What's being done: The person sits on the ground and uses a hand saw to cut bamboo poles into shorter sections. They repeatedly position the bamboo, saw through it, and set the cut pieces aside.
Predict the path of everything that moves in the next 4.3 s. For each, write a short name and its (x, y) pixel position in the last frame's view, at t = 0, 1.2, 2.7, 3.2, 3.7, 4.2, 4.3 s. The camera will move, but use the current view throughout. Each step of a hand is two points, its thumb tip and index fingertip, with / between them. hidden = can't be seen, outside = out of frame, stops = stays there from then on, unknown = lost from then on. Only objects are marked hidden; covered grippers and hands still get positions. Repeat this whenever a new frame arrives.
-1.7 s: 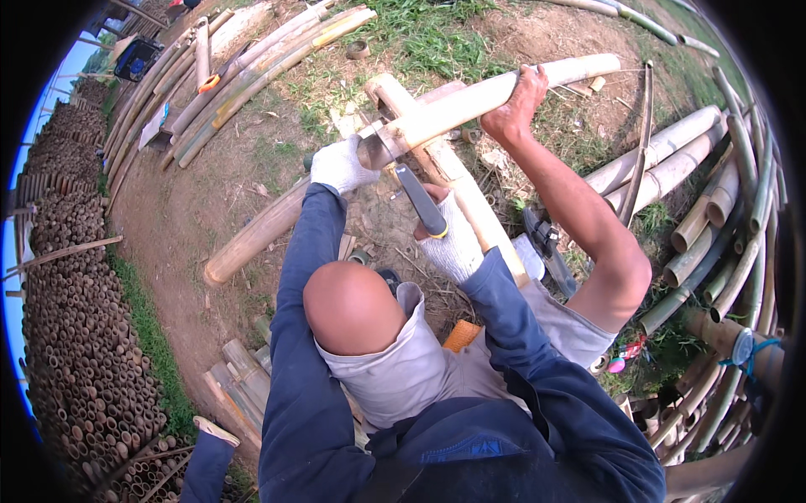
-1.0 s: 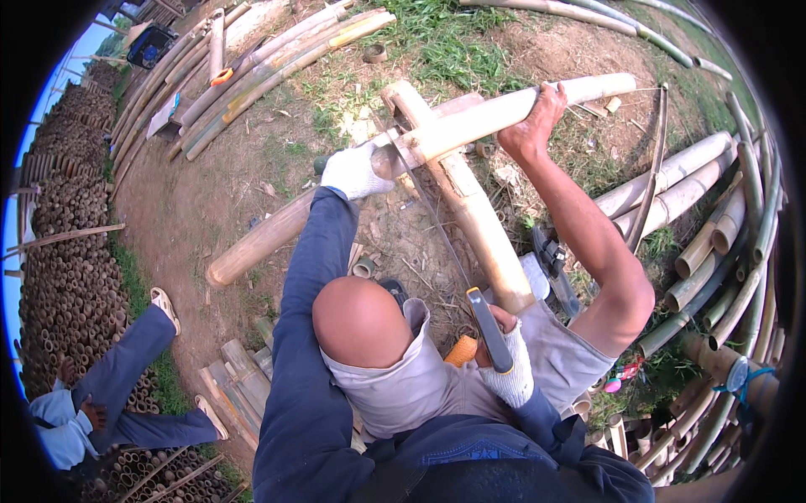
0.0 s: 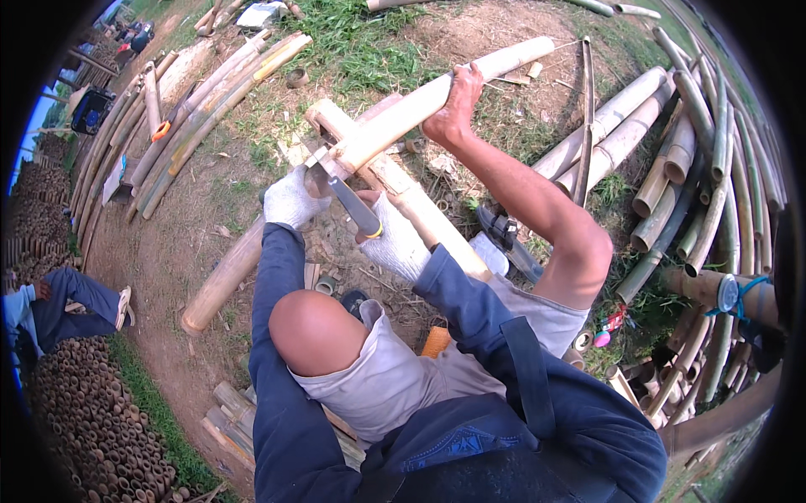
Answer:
hand saw with orange and black handle: (327, 176) (373, 225) (322, 163) (317, 152) (332, 167) (376, 218) (323, 160)
right hand: (366, 240)/(364, 202) (413, 291)/(408, 250) (362, 224)/(357, 191) (353, 209)/(348, 176) (384, 231)/(379, 199) (408, 272)/(407, 238) (364, 225)/(363, 193)

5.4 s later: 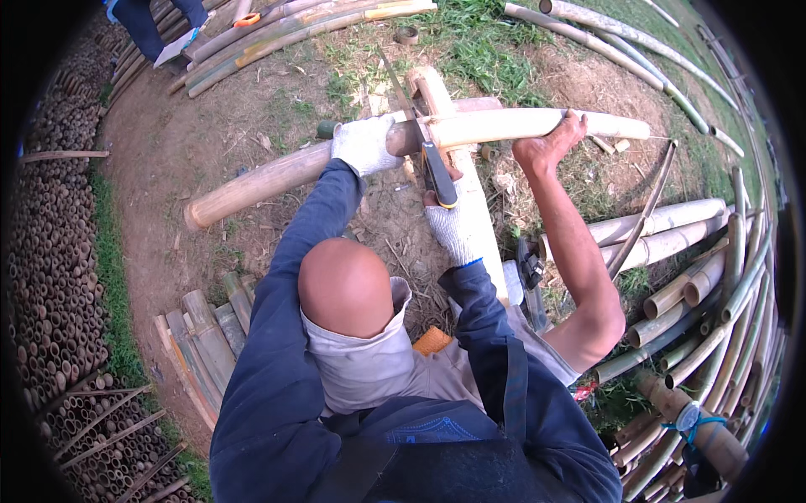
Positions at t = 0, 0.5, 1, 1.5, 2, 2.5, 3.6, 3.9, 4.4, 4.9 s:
hand saw with orange and black handle: (419, 128) (437, 190) (446, 235) (454, 267) (453, 272) (439, 230) (430, 206) (419, 169) (429, 214) (438, 239)
right hand: (439, 218)/(448, 186) (453, 266)/(463, 230) (462, 304)/(470, 273) (461, 330)/(477, 300) (467, 336)/(475, 310) (453, 304)/(465, 270) (447, 281)/(456, 247) (430, 241)/(442, 208) (438, 283)/(448, 249) (450, 301)/(461, 269)

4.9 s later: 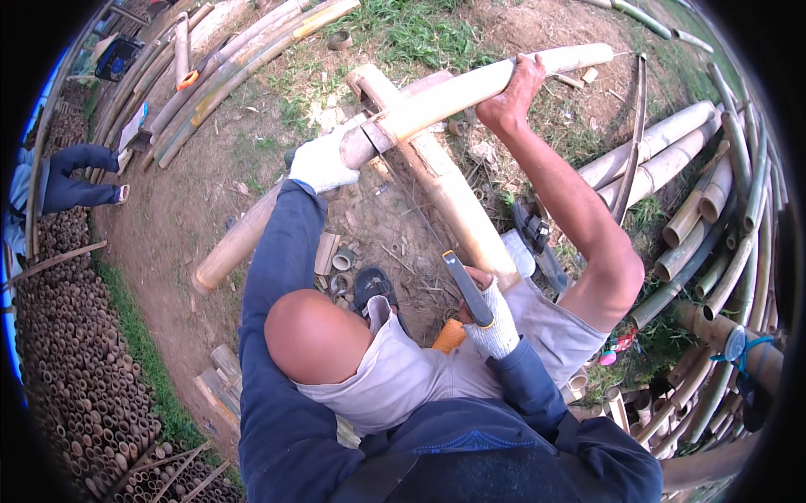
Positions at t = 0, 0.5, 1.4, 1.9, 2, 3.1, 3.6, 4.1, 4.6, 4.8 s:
hand saw with orange and black handle: (431, 230) (422, 228) (387, 206) (398, 227) stops
brownish bamboo section: (258, 221) (265, 220) (327, 173) (580, 218) (631, 288) (586, 499) hidden hidden hidden hidden
pale bamboo pole: (481, 86) (499, 86) (499, 86) (499, 86) (499, 86) (518, 68) (524, 73) (569, 109) (601, 13) (611, 20)
left hand: (355, 170)/(344, 135) (357, 173)/(345, 132) (366, 178)/(352, 98) (576, 349)/(679, 200) (563, 332)/(664, 206) (399, 126)/(397, 76) (417, 126)/(396, 93) (509, 166)/(425, 38) (478, 132)/outside (410, 97)/outside
right hand: (456, 292)/(457, 257) (445, 289)/(448, 253) (378, 268)/(396, 222) (467, 276)/(533, 214) (542, 334)/(596, 259) outside outside (562, 178)/(614, 147) (548, 54)/(612, 36) (629, 5)/outside

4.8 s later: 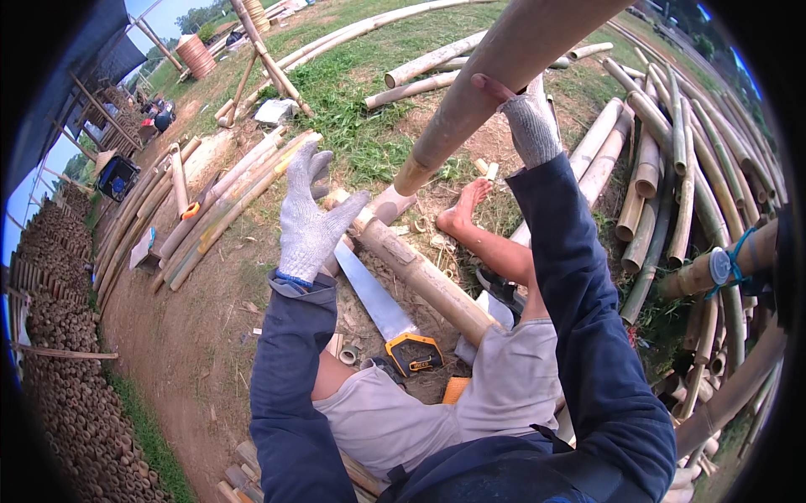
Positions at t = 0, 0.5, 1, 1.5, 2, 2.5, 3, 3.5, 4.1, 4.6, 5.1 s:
pale bamboo pole: (476, 94) (434, 161) (412, 190) (405, 195) (409, 195) (414, 192) (399, 205) (402, 200) (400, 202) (394, 211) (392, 207)
thin split bamboo stick: (560, 167) (560, 167) (558, 167) (537, 155) (497, 199) (450, 210) (425, 209) (419, 203) (407, 204) (391, 204) (390, 207)
left hand: (364, 200)/(311, 145) (344, 290)/(321, 258) (346, 282)/(332, 247) (347, 283)/(326, 253) (341, 286)/(318, 251) (352, 276)/(339, 252) (374, 279)/(370, 260) (358, 273)/(356, 259) (347, 269)/(349, 256) (334, 259)/(334, 249) (345, 289)/(323, 255)
right hand: (471, 80)/(499, 50) (451, 137)/(452, 139) (555, 232)/(571, 223) (551, 195)/(547, 197) (483, 232)/(479, 237) (397, 254)/(405, 258) (374, 244)/(408, 237) (365, 244)/(397, 235) (360, 237)/(394, 230) (388, 229)/(391, 207) (386, 239)/(368, 227)

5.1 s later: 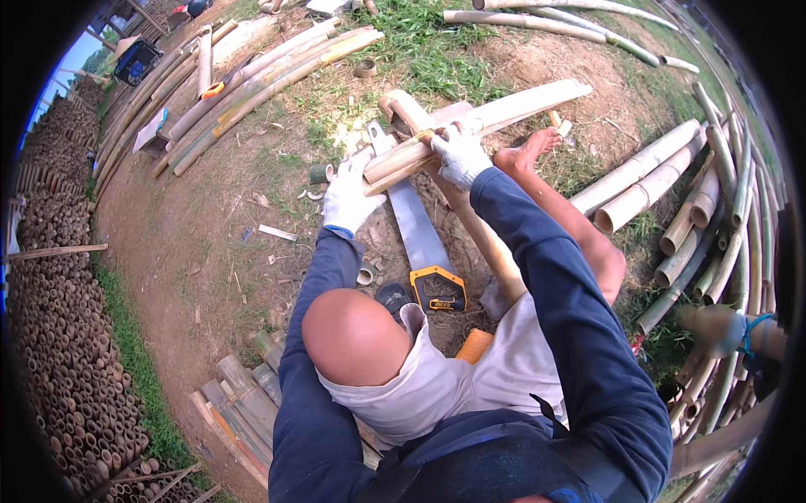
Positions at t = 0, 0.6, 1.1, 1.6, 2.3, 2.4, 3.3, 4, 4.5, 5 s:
hand saw with orange and black handle: (422, 243) (422, 243) (422, 243) (422, 243) (412, 236) (418, 238) (481, 246) (388, 232) (406, 238) (412, 240)
pale bamboo pole: (463, 126) (476, 118) (468, 123) (468, 127) (484, 128) (478, 127) (460, 136) (457, 143) (459, 139) (459, 136)
thin split bamboo stick: (466, 124) (488, 120) (476, 123) (473, 120) (507, 121) (499, 120) (458, 122) stops
left hand: (383, 201)/(368, 157) (373, 194)/(364, 152) (373, 188)/(362, 148) (375, 191)/(364, 153) (360, 173)/(349, 148) (345, 156)/(348, 150) (341, 179)/(335, 158) (359, 196)/(342, 173) (361, 187)/(343, 171) (372, 198)/(346, 174)
right hand: (442, 158)/(426, 139) (423, 138)/(430, 134) (435, 151)/(423, 140) (429, 162)/(414, 139) (422, 307)/(424, 292) (427, 313)/(425, 288) (569, 350)/(557, 339) (406, 310)/(411, 276) (430, 310)/(434, 281) (445, 302)/(444, 272)

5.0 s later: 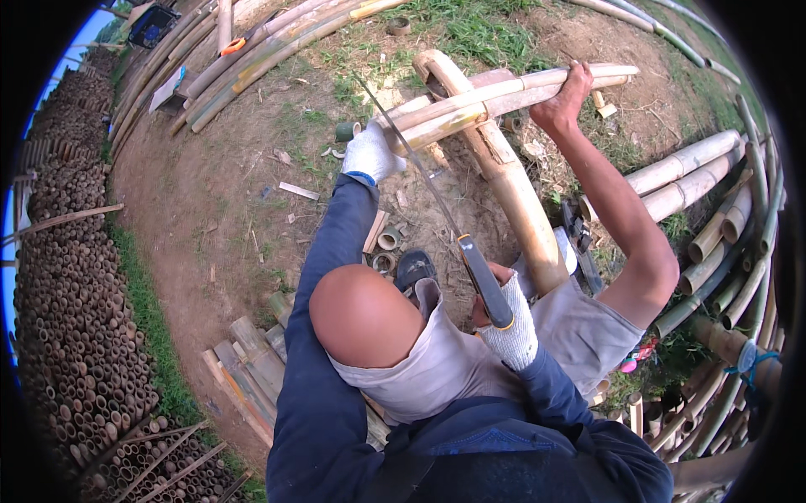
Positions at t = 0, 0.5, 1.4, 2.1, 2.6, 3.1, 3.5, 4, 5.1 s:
hand saw with orange and black handle: (445, 213) (447, 213) (387, 106) (426, 176) (400, 136) (396, 126) (426, 171) (456, 220) (462, 218)
left hand: (401, 160)/(375, 133) (396, 158)/(374, 135) (405, 150)/(378, 128) (396, 156)/(374, 140) (400, 155)/(375, 137) (393, 145)/(374, 136) (395, 161)/(371, 136) stops
right hand: (473, 283)/(476, 250) (469, 286)/(476, 253) (408, 177)/(415, 143) (455, 252)/(457, 221) (433, 211)/(437, 176) (428, 204)/(432, 168) (456, 255)/(464, 214) (484, 294)/(491, 252) (487, 291)/(492, 251)

